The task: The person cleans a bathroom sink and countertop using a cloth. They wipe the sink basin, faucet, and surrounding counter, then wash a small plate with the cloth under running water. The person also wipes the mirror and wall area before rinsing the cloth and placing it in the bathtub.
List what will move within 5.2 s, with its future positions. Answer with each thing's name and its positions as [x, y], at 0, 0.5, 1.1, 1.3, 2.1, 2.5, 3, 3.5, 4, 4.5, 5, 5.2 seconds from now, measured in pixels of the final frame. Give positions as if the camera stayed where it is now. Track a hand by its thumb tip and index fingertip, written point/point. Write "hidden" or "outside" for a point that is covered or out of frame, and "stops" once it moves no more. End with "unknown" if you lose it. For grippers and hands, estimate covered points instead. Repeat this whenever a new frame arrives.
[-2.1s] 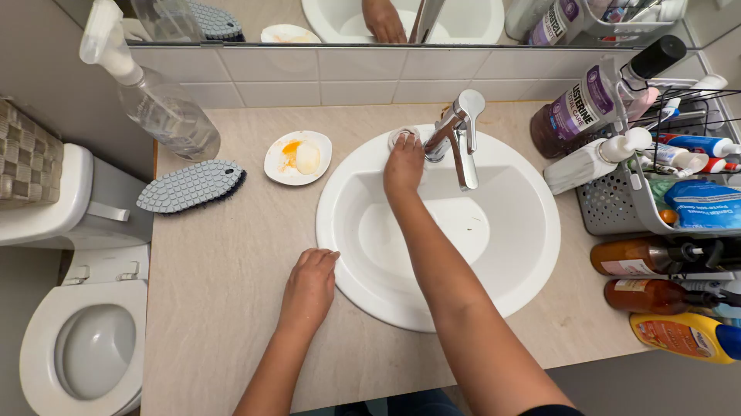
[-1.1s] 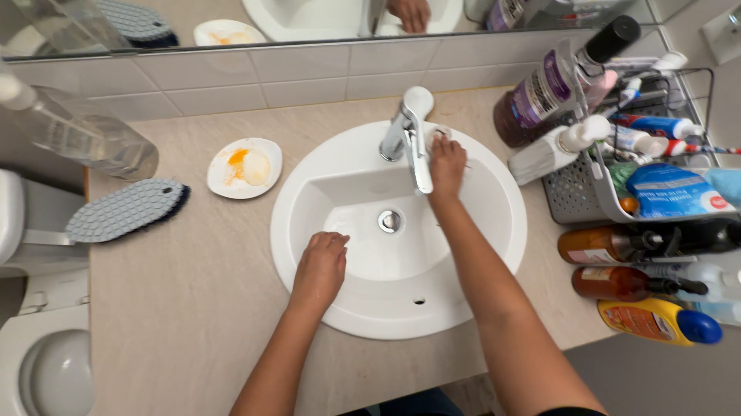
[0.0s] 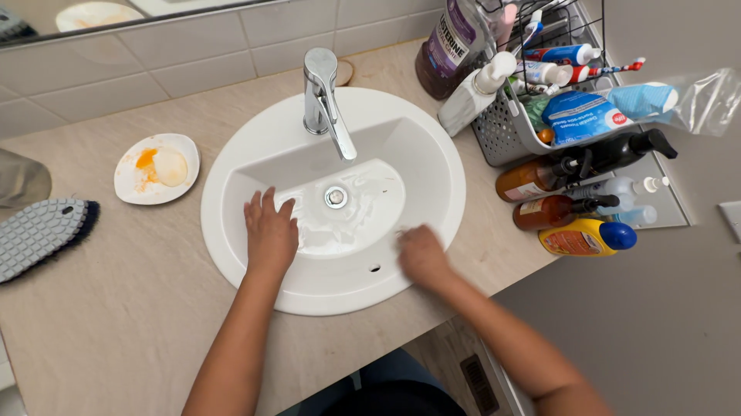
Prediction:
light grey cloth: [403, 235] [422, 213] [406, 220] [330, 264] [278, 258] [243, 223] [270, 237] [257, 209] [278, 237] [283, 210] [279, 262] [287, 254]
left hand: [293, 223]/[291, 201] [279, 233]/[275, 210] [263, 230]/[259, 211] [238, 235]/[247, 209] [223, 247]/[222, 209] [224, 248]/[216, 205] [226, 242]/[211, 202] [226, 246]/[216, 207] [229, 249]/[218, 207] [231, 239]/[220, 201] [227, 236]/[218, 196] [225, 239]/[216, 195]
right hand: [405, 255]/[402, 248] [434, 216]/[425, 216] [407, 226]/[407, 226] [346, 264]/[330, 264] [284, 265]/[275, 259] [252, 232]/[244, 224] [248, 244]/[234, 239] [261, 199]/[262, 192] [296, 250]/[277, 229] [293, 225]/[281, 212] [294, 274]/[285, 263] [290, 261]/[291, 258]

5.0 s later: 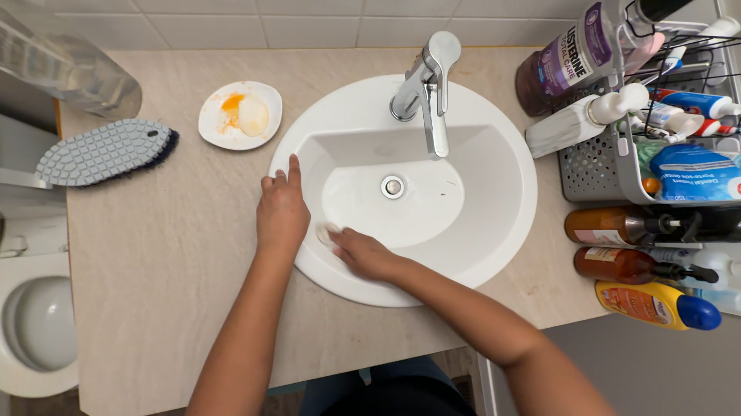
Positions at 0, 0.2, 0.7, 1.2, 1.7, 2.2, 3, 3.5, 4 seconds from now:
light grey cloth: [326, 235] [334, 228] [452, 234] [464, 172] [411, 179] [401, 178] [402, 176] [413, 170] [395, 176]
chrome faucet handle: [443, 62] [443, 62] [443, 62] [443, 62] [444, 56] [429, 52] [412, 49] stops
left hand: [287, 197]/[290, 155] [285, 200]/[288, 153] [284, 197]/[283, 155] [286, 196]/[282, 155] [428, 103]/[413, 92] [426, 73]/[409, 77] [394, 141]/[401, 146] [426, 160]/[423, 157] [382, 144]/[394, 161]
right hand: [338, 251]/[331, 237] [336, 236]/[336, 233] [459, 238]/[453, 235] [480, 179]/[473, 174] [421, 157]/[404, 157] [404, 148]/[395, 147] [411, 162]/[410, 144] [431, 156]/[403, 158] [395, 166]/[386, 172]

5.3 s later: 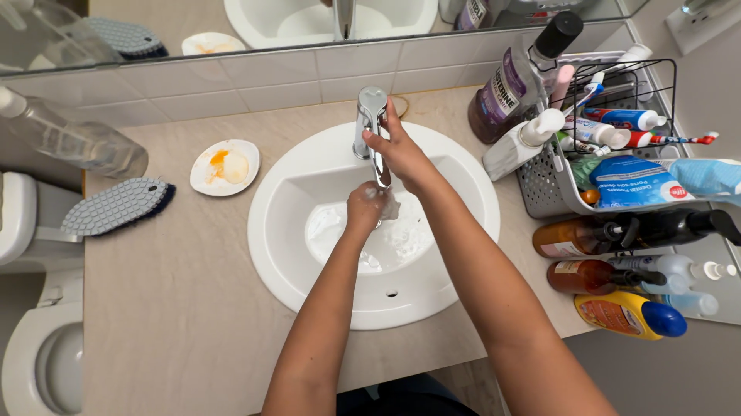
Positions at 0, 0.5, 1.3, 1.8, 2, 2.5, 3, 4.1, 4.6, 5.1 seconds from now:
light grey cloth: [384, 205] [373, 202] [427, 173] [457, 140] [449, 144] [438, 183] [426, 266] [427, 251] [427, 237] [427, 221]
left hand: [388, 192]/[383, 192] [376, 186]/[378, 199] [365, 202]/[373, 205] [373, 216]/[368, 214] [375, 213]/[372, 213] [348, 223]/[348, 215] [389, 221]/[391, 220] [387, 215]/[387, 217] [365, 223]/[377, 218] [371, 220]/[368, 220]
right hand: [363, 130]/[390, 99] [388, 194]/[369, 203] [425, 185]/[434, 168] [462, 158]/[449, 145] [456, 174]/[443, 163] [443, 206]/[441, 204] [429, 274]/[427, 265] [430, 262]/[428, 251] [413, 238]/[425, 208] [419, 209]/[425, 201]

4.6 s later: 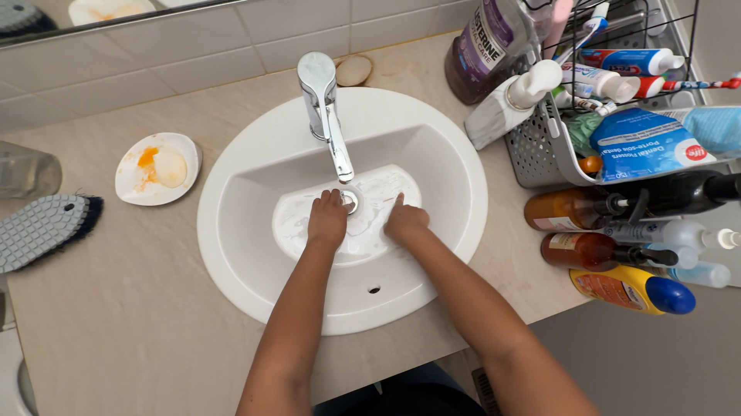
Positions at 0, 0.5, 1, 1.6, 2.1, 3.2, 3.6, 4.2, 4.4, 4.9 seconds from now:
light grey cloth: [406, 228] [405, 211] [356, 159] hidden hidden hidden hidden [364, 224] [352, 215] [356, 216]
chrome faucet handle: [318, 84] [318, 84] [332, 87] [327, 77] [326, 78] [325, 79] [333, 79] [341, 86] stops
left hand: [338, 215]/[350, 207] [343, 213]/[340, 212] [363, 189]/[359, 182] [363, 179]/[360, 183] [373, 175]/[391, 190] [365, 169]/[372, 178] [351, 181]/[357, 189] [352, 202]/[356, 206] [345, 199]/[349, 202] [302, 208]/[324, 219]
right hand: [393, 225]/[402, 190] [394, 200]/[400, 188] [350, 141]/[353, 110] [345, 115]/[333, 70] [339, 129]/[328, 70] [341, 130]/[328, 73] [352, 130]/[334, 76] [374, 202]/[352, 208] [354, 195]/[339, 200] [331, 216]/[337, 240]

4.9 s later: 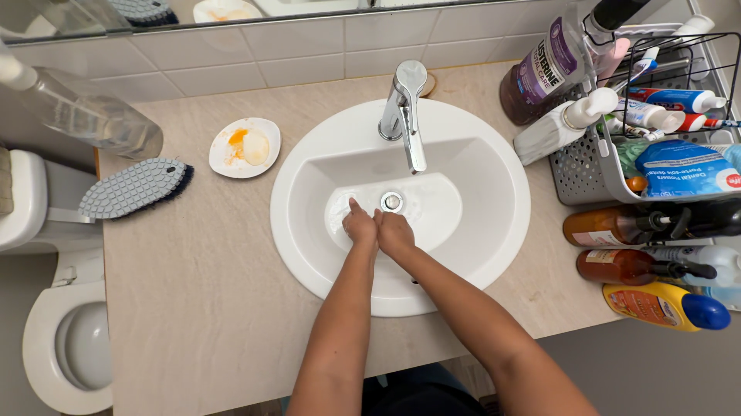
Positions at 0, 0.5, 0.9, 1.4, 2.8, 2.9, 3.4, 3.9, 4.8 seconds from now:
light grey cloth: [400, 212] [402, 214] [422, 191] [416, 195] [397, 195] [398, 194] [402, 193] [406, 191] [385, 203]
left hand: [349, 201]/[368, 213] [395, 194]/[398, 199] [426, 181]/[410, 174] [418, 179]/[405, 178] [407, 186]/[399, 191] [398, 184]/[394, 195] [383, 174]/[391, 202] [391, 172]/[402, 171] [378, 171]/[380, 185]
right hand: [376, 210]/[378, 233] [414, 189]/[417, 174] [409, 132]/[409, 84] [457, 112]/[462, 91] [402, 187]/[387, 192] [396, 191]/[384, 197] [398, 199]/[388, 206] [424, 148]/[419, 136] [423, 163]/[422, 149]

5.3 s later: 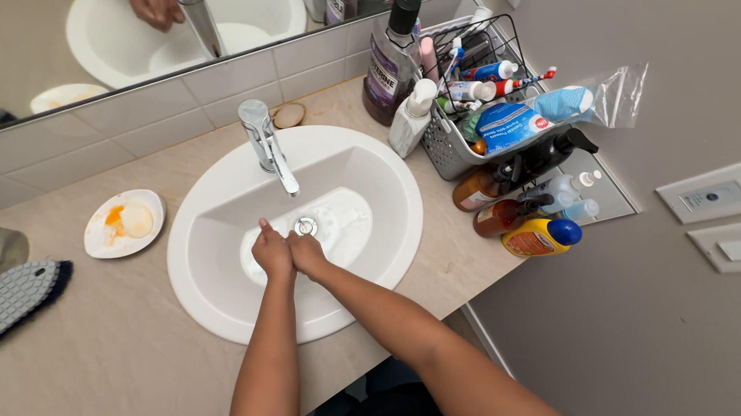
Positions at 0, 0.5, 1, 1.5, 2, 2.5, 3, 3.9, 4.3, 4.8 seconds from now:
light grey cloth: hidden hidden hidden hidden [279, 273] [324, 254] [336, 244] [340, 242] [343, 243] [348, 242]
cream oval soap bar: [137, 221] [137, 221] [137, 221] [137, 221] [137, 221] [137, 221] [137, 221] [144, 224] [141, 226] [278, 248]
left hand: [262, 222]/[281, 239] [272, 253]/[279, 250] [279, 243]/[286, 247] [280, 260]/[289, 261] [261, 242]/[278, 252] [279, 291]/[266, 265] [216, 273]/[212, 273] [162, 231]/[121, 224] [153, 232]/[127, 227] [283, 255]/[273, 249]
right hand: [292, 233]/[289, 256] [280, 255]/[295, 270] [282, 257]/[302, 266] [284, 280]/[299, 287] [285, 257]/[286, 274] [329, 252]/[344, 246] [341, 244]/[340, 236] [342, 226]/[335, 224] [346, 230]/[341, 227] [352, 228]/[347, 224]

